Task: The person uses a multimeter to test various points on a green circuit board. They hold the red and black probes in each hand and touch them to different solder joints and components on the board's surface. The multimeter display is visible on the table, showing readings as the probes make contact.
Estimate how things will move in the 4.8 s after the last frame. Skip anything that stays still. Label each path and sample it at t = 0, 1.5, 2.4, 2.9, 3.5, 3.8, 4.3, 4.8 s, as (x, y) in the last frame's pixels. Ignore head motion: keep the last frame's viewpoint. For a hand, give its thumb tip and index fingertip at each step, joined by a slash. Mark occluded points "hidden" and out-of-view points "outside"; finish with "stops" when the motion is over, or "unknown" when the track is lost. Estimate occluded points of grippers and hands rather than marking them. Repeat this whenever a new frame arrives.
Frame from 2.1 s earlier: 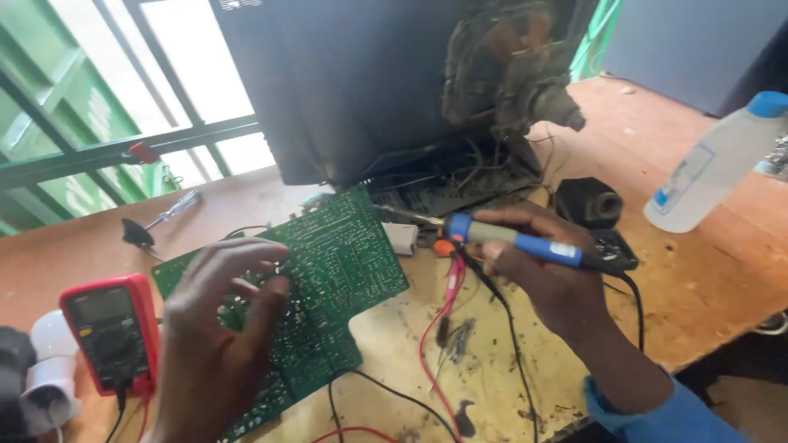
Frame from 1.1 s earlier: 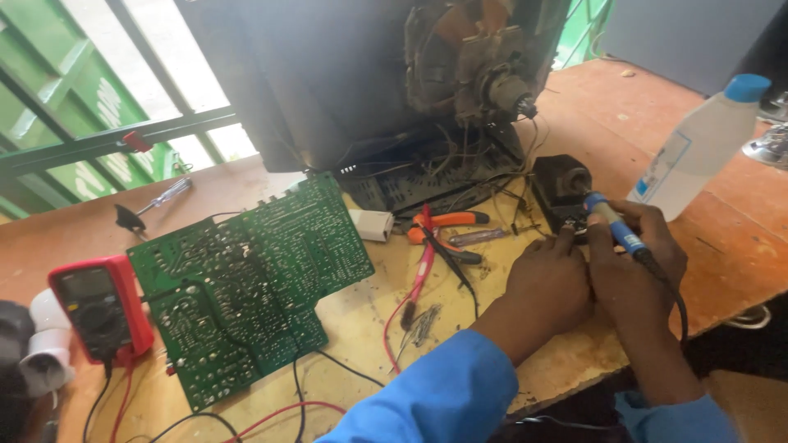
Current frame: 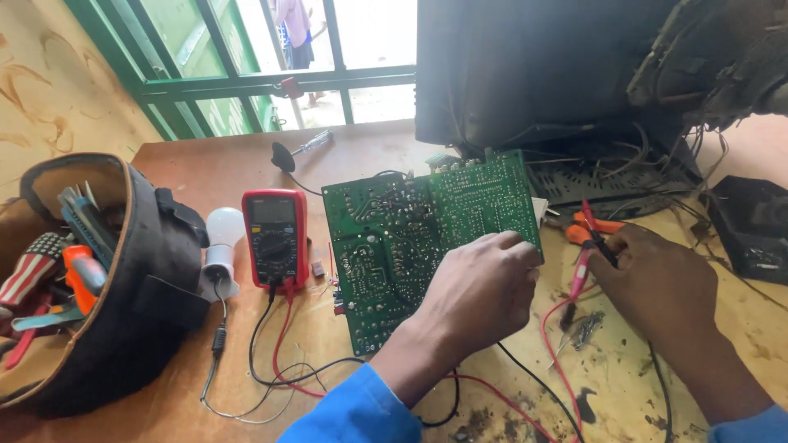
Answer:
red multimeter probe: (585, 244) (461, 182) (412, 243) (418, 249) (410, 242) (405, 242) (413, 241) (416, 238)
black multimeter probe: (603, 247) (516, 205) (536, 235) (506, 257) (483, 239) (469, 235) (497, 206) (495, 213)
left hand: (530, 270)/(523, 281) (467, 186)/(466, 161) (439, 240)/(441, 228) (447, 246)/(449, 231) (441, 241)/(445, 225) (438, 238)/(443, 223) (447, 243)/(445, 219) (447, 243)/(448, 221)
right hand: (588, 255)/(612, 265) (497, 189)/(480, 195) (522, 230)/(510, 229) (503, 247)/(491, 237) (501, 246)/(479, 223) (492, 238)/(468, 213) (514, 229)/(486, 179) (512, 223)/(492, 172)

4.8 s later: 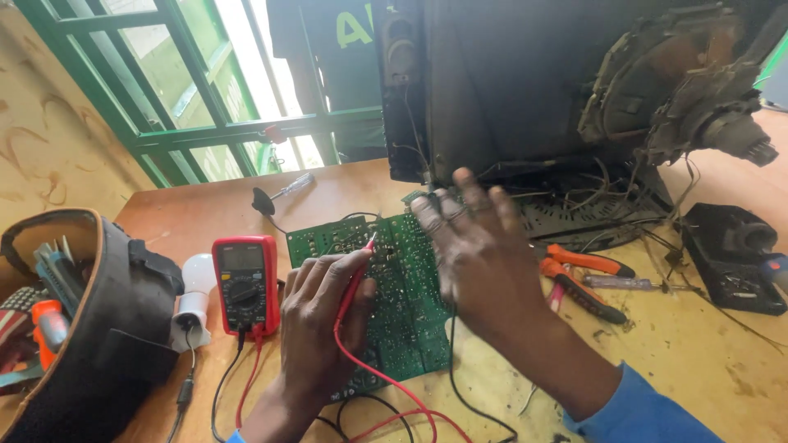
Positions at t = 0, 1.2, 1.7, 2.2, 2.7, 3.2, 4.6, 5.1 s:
red multimeter probe: (357, 273) (348, 290) (352, 291) (353, 285) (360, 287) (375, 274) stops
black multimeter probe: (446, 234) (453, 283) (447, 293) (453, 275) (444, 283) (460, 275) (457, 285) (459, 284)
left hand: (369, 281)/(371, 257) (365, 281)/(367, 275) (367, 284)/(368, 278) (366, 283)/(369, 266) (372, 292)/(374, 272) (372, 295)/(386, 262) (391, 288)/(388, 255) (382, 295)/(387, 260)
right hand: (444, 249)/(416, 201) (428, 278)/(416, 267) (424, 290)/(415, 274) (435, 271)/(418, 258) (423, 284)/(412, 263) (443, 270)/(430, 256) (436, 282)/(428, 265) (435, 277)/(428, 263)

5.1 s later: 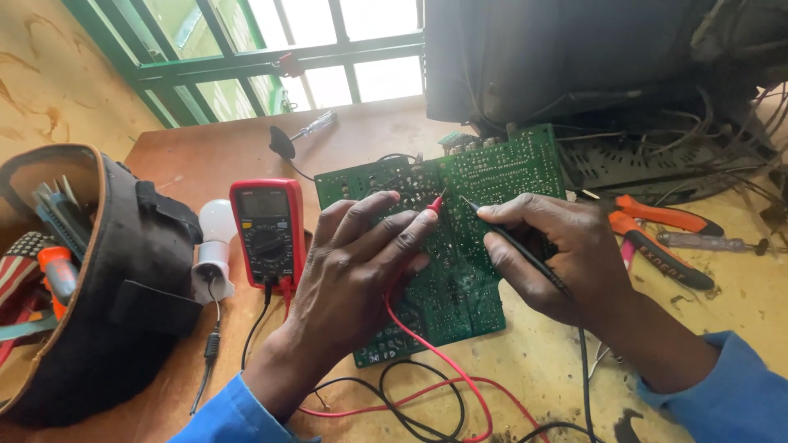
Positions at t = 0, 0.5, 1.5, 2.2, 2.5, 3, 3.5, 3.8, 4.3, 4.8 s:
red multimeter probe: (420, 228) (422, 228) (421, 230) (425, 242) stops
black multimeter probe: (518, 246) (517, 246) (516, 246) (519, 230) (516, 230) stops
left hand: (425, 256)/(432, 215) (426, 255)/(434, 213) (428, 253)/(434, 217) (430, 259)/(436, 230) (423, 255)/(435, 226) (433, 258)/(439, 229) (442, 258)/(444, 228) stops

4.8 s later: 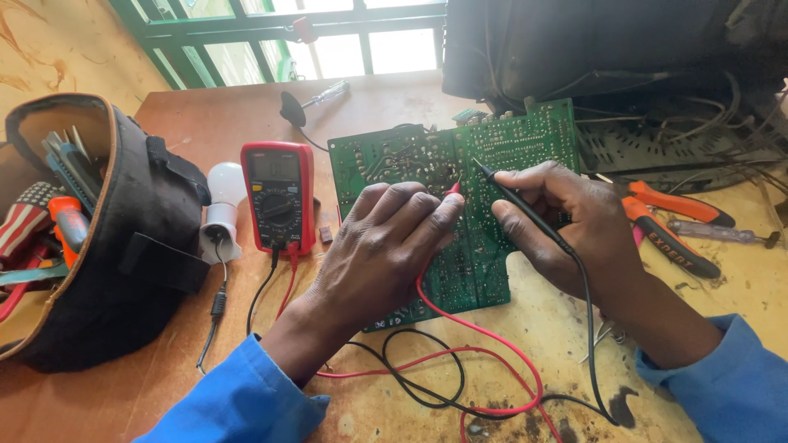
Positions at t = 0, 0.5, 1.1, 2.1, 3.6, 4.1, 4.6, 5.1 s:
red multimeter probe: (443, 212) (442, 211) (442, 213) (434, 198) (432, 198) (434, 197) (434, 196) (436, 207)
black multimeter probe: (524, 208) (526, 208) (526, 209) (535, 218) (541, 213) (531, 207) (527, 210) (543, 209)
left hand: (455, 231)/(460, 202) (452, 227)/(459, 198) (452, 228)/(460, 196) (445, 223)/(454, 183) (441, 223)/(451, 184) (441, 222)/(452, 181) (442, 224)/(454, 181) (444, 233)/(454, 195)

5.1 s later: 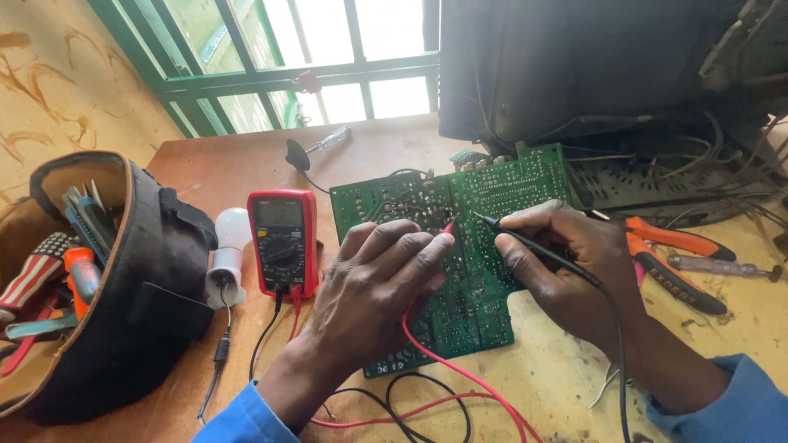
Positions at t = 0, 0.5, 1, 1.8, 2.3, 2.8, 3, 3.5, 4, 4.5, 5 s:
black multimeter probe: (538, 250) (527, 258) (528, 242) (529, 247) (522, 250) (530, 253) (535, 253) (530, 259) stops
right hand: (503, 240)/(502, 230) (500, 256)/(496, 240) (510, 235)/(496, 219) (500, 240)/(490, 217) (495, 249)/(489, 220) (500, 247)/(491, 228) (503, 247)/(496, 226) (501, 250)/(494, 234) (496, 255)/(489, 234) (496, 256)/(489, 237) (499, 249)/(489, 228)

